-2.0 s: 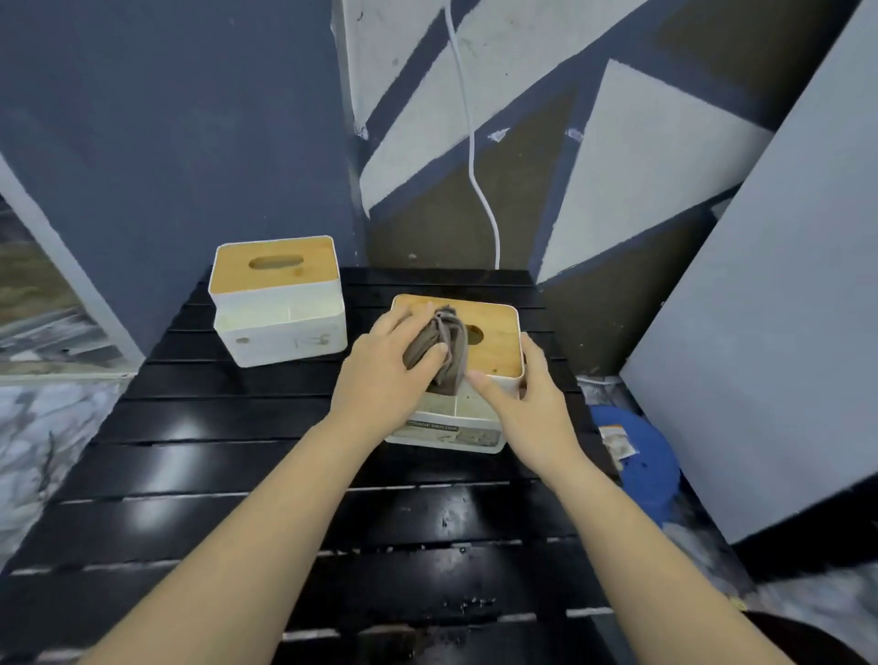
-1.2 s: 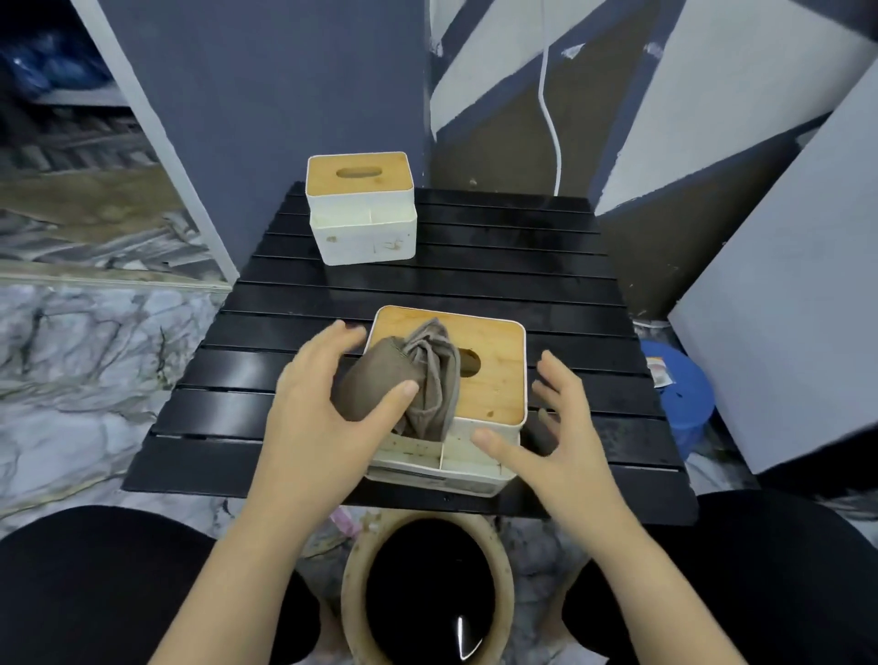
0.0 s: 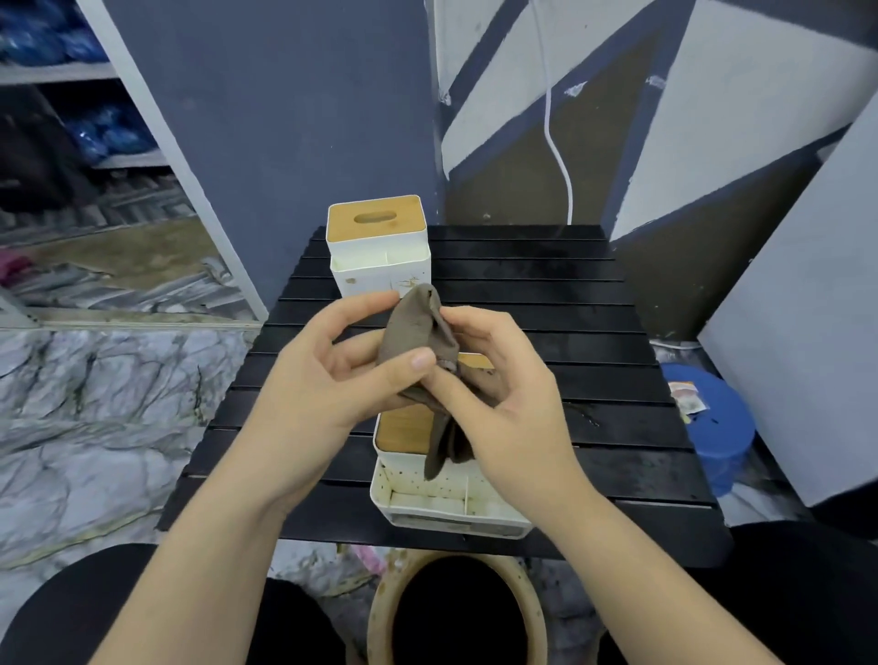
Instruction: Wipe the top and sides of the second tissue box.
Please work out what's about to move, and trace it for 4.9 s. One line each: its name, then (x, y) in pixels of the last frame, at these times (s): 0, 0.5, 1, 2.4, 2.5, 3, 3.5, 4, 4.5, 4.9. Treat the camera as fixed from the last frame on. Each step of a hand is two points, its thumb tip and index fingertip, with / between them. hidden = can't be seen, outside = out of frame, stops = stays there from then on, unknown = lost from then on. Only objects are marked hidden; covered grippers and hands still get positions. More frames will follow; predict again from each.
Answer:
gray-brown cloth: (428, 363) (439, 381) (495, 334) (452, 389) (461, 378) (488, 429) (428, 432) (436, 375) (410, 409) (422, 374)
left hand: (436, 370)/(407, 304) (389, 290)/(414, 303) (461, 346)/(458, 279) (518, 414)/(490, 346) (539, 400)/(508, 329) (535, 472)/(549, 420) (421, 441)/(431, 393) (439, 355)/(419, 315) (425, 406)/(366, 362) (443, 370)/(384, 324)
right hand: (424, 367)/(435, 320) (499, 319)/(486, 311) (484, 260)/(510, 230) (493, 494)/(515, 374) (496, 490)/(514, 379) (502, 487)/(520, 381) (493, 499)/(511, 377) (482, 496)/(511, 374) (482, 498)/(509, 376) (491, 492)/(513, 370)

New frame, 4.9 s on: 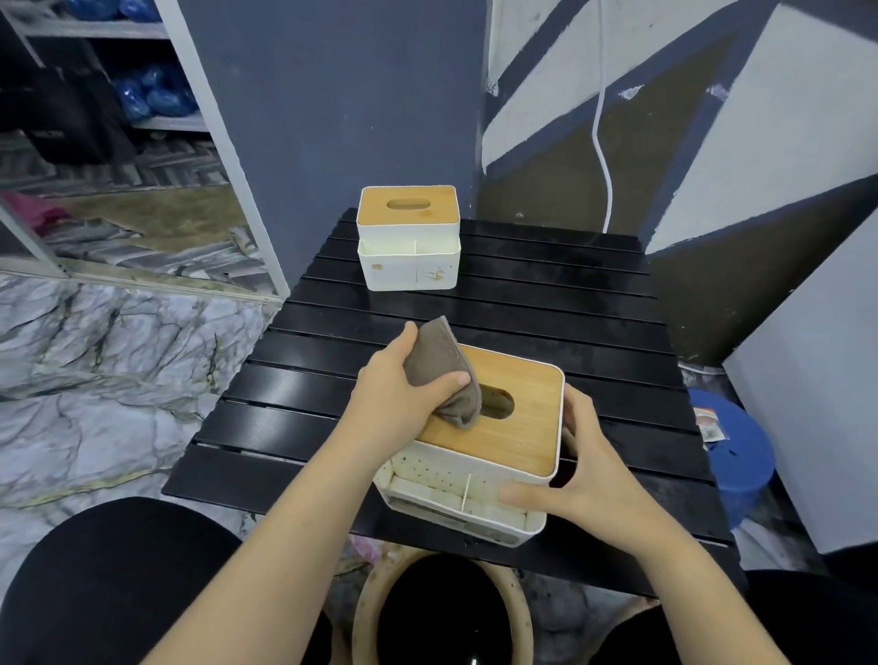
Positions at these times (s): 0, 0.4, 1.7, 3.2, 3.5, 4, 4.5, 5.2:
white tissue box with wooden lid: (473, 441) (473, 442) (502, 412) (504, 415) (488, 413) (507, 420) (512, 425) (520, 422)
gray-brown cloth: (442, 370) (428, 363) (537, 408) (486, 399) (521, 391) (452, 346) (560, 339) (493, 363)
left hand: (464, 369)/(408, 315) (424, 354)/(424, 338) (597, 414)/(624, 389) (560, 387)/(520, 347) (628, 381)/(577, 315) (457, 302)/(441, 353) (590, 287)/(561, 267) (540, 321)/(435, 320)
right hand: (503, 503)/(537, 378) (460, 382)/(484, 340) (519, 452)/(558, 370) (511, 457)/(569, 365) (538, 443)/(544, 393) (497, 479)/(567, 365) (496, 484)/(554, 370) (496, 485)/(572, 369)

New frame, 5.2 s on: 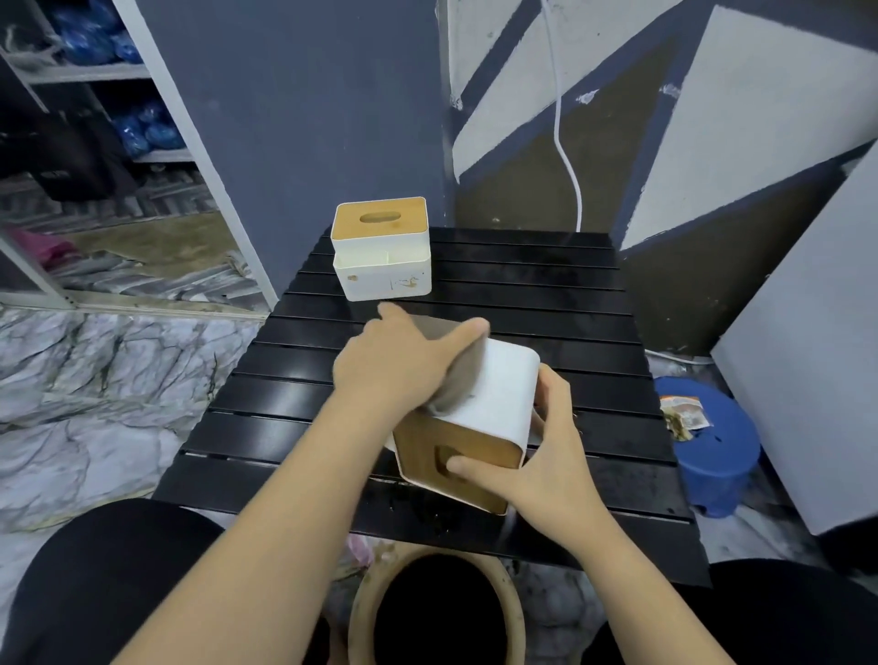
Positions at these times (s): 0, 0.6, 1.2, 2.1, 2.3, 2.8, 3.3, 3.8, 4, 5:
white tissue box with wooden lid: (469, 411) (463, 427) (427, 416) (460, 411) (462, 408) (470, 413) (456, 409) (460, 412) stops
gray-brown cloth: (450, 359) (396, 368) (481, 361) (431, 332) (379, 306) (478, 342) (514, 370) (527, 379) (461, 254) (309, 399)
left hand: (485, 317)/(398, 323) (396, 334)/(409, 360) (537, 333)/(470, 296) (437, 287)/(427, 328) (381, 257)/(366, 299) (522, 328)/(489, 293) (547, 371)/(527, 342) (535, 344)/(509, 398) (486, 242)/(498, 282) (327, 381)/(314, 364)
right hand: (448, 471)/(517, 359) (380, 425)/(432, 352) (409, 453)/(506, 356) (455, 479)/(533, 387) (456, 481)/(537, 387) (457, 476)/(539, 387) (449, 474)/(531, 388) (455, 482)/(516, 400) (454, 485)/(534, 384) (460, 482)/(538, 386)

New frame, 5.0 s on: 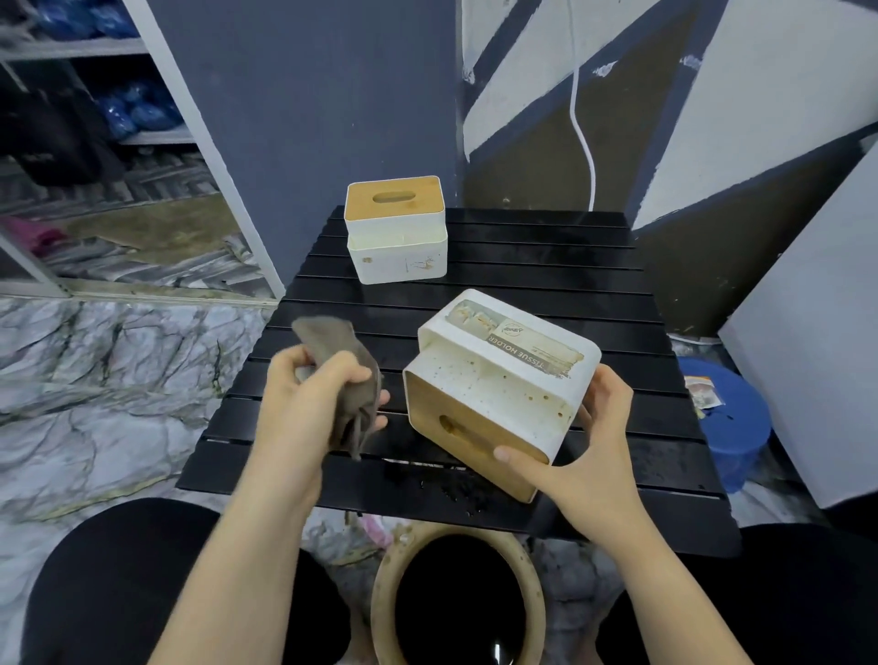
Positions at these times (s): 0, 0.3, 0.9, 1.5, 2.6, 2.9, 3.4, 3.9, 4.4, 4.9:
white tissue box with wooden lid: (499, 391) (502, 391) (506, 389) (513, 383) (512, 383) (516, 380) (514, 387) (489, 397) (487, 389) (490, 385)
gray-brown cloth: (343, 381) (458, 386) (444, 362) hidden (427, 353) (450, 364) (447, 383) (445, 403) (485, 421) (489, 416)
left hand: (362, 362)/(344, 346) (488, 436)/(455, 372) (463, 362)/(469, 385) (468, 347)/(502, 316) (430, 371)/(423, 336) (515, 415)/(475, 367) (541, 397)/(512, 354) (469, 415)/(459, 373) (499, 470)/(483, 419) (599, 445)/(551, 379)
right hand: (497, 463)/(574, 365) (495, 460)/(572, 365) (505, 463)/(571, 359) (505, 458)/(576, 360) (499, 451)/(575, 357) (507, 440)/(578, 352) (506, 462)/(575, 365) (486, 468)/(558, 372) (480, 465)/(558, 375) (506, 434)/(559, 379)

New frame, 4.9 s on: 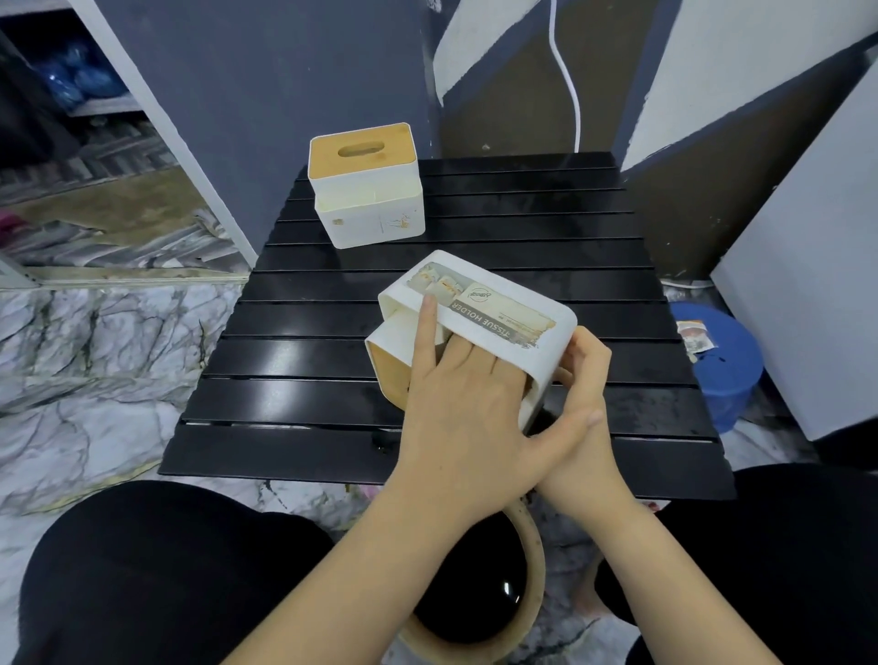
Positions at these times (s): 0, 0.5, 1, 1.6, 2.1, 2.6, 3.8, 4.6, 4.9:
gray-brown cloth: (470, 378) (474, 372) (446, 366) (436, 349) (465, 382) (497, 420) (459, 347) (329, 373) (399, 328)
left hand: (587, 400)/(535, 334) (525, 399)/(529, 388) (444, 397)/(458, 356) (514, 382)/(499, 348) unknown
right hand: (490, 396)/(543, 334) (478, 425)/(551, 329) (471, 432)/(537, 326) (487, 405)/(544, 315) unknown

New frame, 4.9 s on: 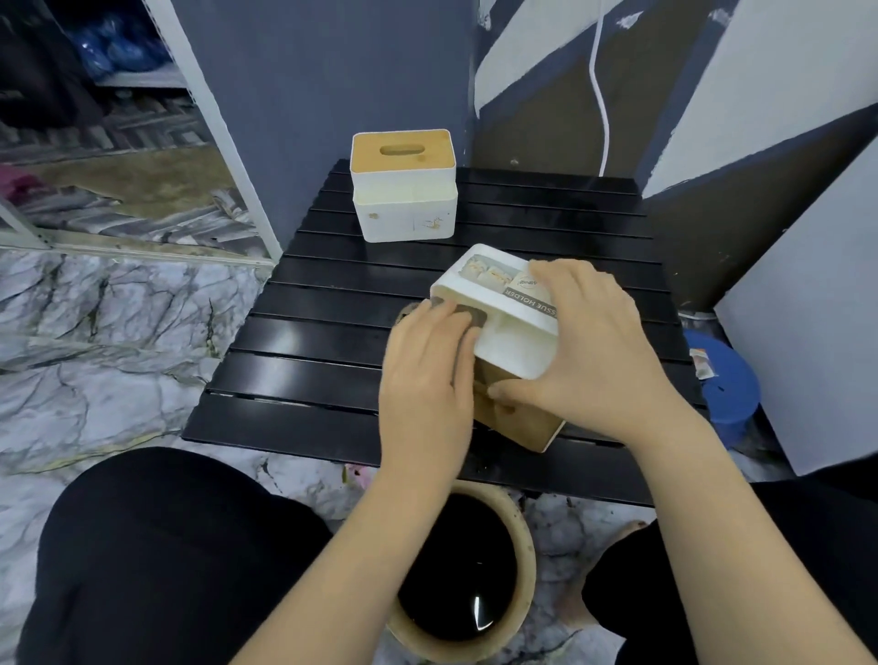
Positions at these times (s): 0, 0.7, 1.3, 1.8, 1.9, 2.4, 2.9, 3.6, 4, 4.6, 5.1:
white tissue box with wooden lid: (516, 347) (509, 352) (488, 319) (494, 344) (500, 343) (493, 343) (497, 348) (489, 346) (495, 347) (494, 348) (480, 352)
gray-brown cloth: (442, 318) (398, 370) (443, 186) (534, 286) (515, 274) (451, 293) (513, 293) (405, 383) (410, 297) (478, 284) (385, 380)
left hand: (465, 338)/(466, 324) (364, 312)/(379, 312) (431, 202)/(464, 167) (551, 308)/(570, 274) (524, 290)/(546, 254) (584, 307)/(510, 266) (524, 304)/(548, 279) (394, 317)/(389, 356) (495, 291)/(478, 267) (519, 283)/(537, 266) (412, 287)/(430, 310)
right hand: (483, 387)/(528, 270) (444, 379)/(500, 250) (474, 363)/(558, 251) (490, 411)/(570, 318) (488, 410)/(571, 319) (504, 372)/(571, 315) (489, 407)/(568, 316) (485, 406)/(568, 318) (484, 411)/(568, 310) (486, 409)/(562, 313) (532, 312)/(569, 287)

